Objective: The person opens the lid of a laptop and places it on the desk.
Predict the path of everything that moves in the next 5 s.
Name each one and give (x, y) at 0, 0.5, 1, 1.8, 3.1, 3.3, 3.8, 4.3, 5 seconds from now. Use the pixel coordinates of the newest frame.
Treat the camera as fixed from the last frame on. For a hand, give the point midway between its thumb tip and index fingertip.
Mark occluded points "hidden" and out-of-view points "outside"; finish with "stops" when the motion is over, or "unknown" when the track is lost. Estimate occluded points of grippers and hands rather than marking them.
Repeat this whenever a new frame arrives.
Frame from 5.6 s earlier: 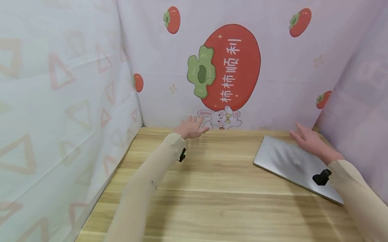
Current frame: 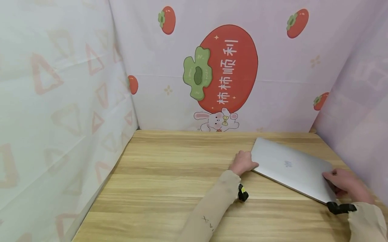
silver laptop: (290, 167) (286, 166) (283, 165) (275, 164) (263, 163) (261, 162) (256, 162) (252, 162) (248, 163)
left hand: (255, 166) (252, 164) (249, 163) (241, 161) (229, 159) (228, 159) (224, 159) (220, 160) (216, 162)

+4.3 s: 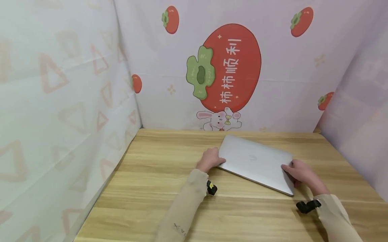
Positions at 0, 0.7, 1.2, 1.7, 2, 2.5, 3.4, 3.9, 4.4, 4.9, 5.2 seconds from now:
silver laptop: (255, 161) (250, 162) (248, 163) (245, 164) (243, 164) (240, 164) (235, 164) (230, 164) (227, 164) (224, 164) (221, 164)
left hand: (222, 160) (218, 161) (215, 163) (212, 163) (210, 165) (208, 165) (203, 168) (199, 169) (196, 171) (193, 173) (191, 173)
right hand: (288, 169) (283, 169) (281, 170) (278, 169) (276, 169) (274, 169) (267, 167) (261, 165) (258, 160) (255, 160) (252, 159)

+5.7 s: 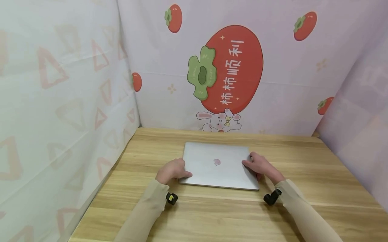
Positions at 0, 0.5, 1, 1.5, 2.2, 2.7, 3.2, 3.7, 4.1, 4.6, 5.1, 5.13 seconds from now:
right hand: (248, 160) (247, 160) (248, 164) (243, 172) (222, 181) (216, 189) stops

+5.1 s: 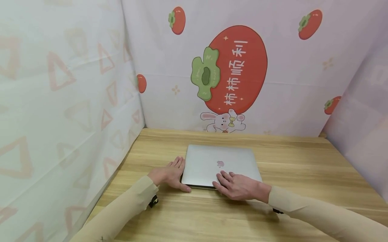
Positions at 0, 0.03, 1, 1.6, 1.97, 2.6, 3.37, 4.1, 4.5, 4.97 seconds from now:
right hand: (219, 187) (219, 187) (220, 185) (221, 180) (223, 177) (224, 167) (226, 158) (226, 149) (225, 144) (226, 136)

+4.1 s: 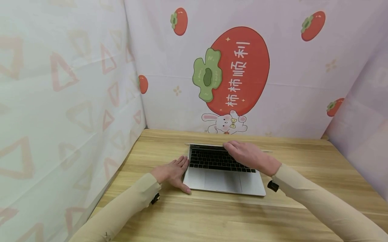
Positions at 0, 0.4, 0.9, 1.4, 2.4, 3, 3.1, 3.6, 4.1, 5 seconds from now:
silver laptop: (224, 166) (224, 164) (223, 161) (224, 161) (224, 157) (224, 156) (224, 156) (224, 154) stops
right hand: (228, 150) (227, 145) (227, 138) (228, 135) (229, 125) (230, 123) (229, 122) (229, 119) (230, 116) (242, 112)

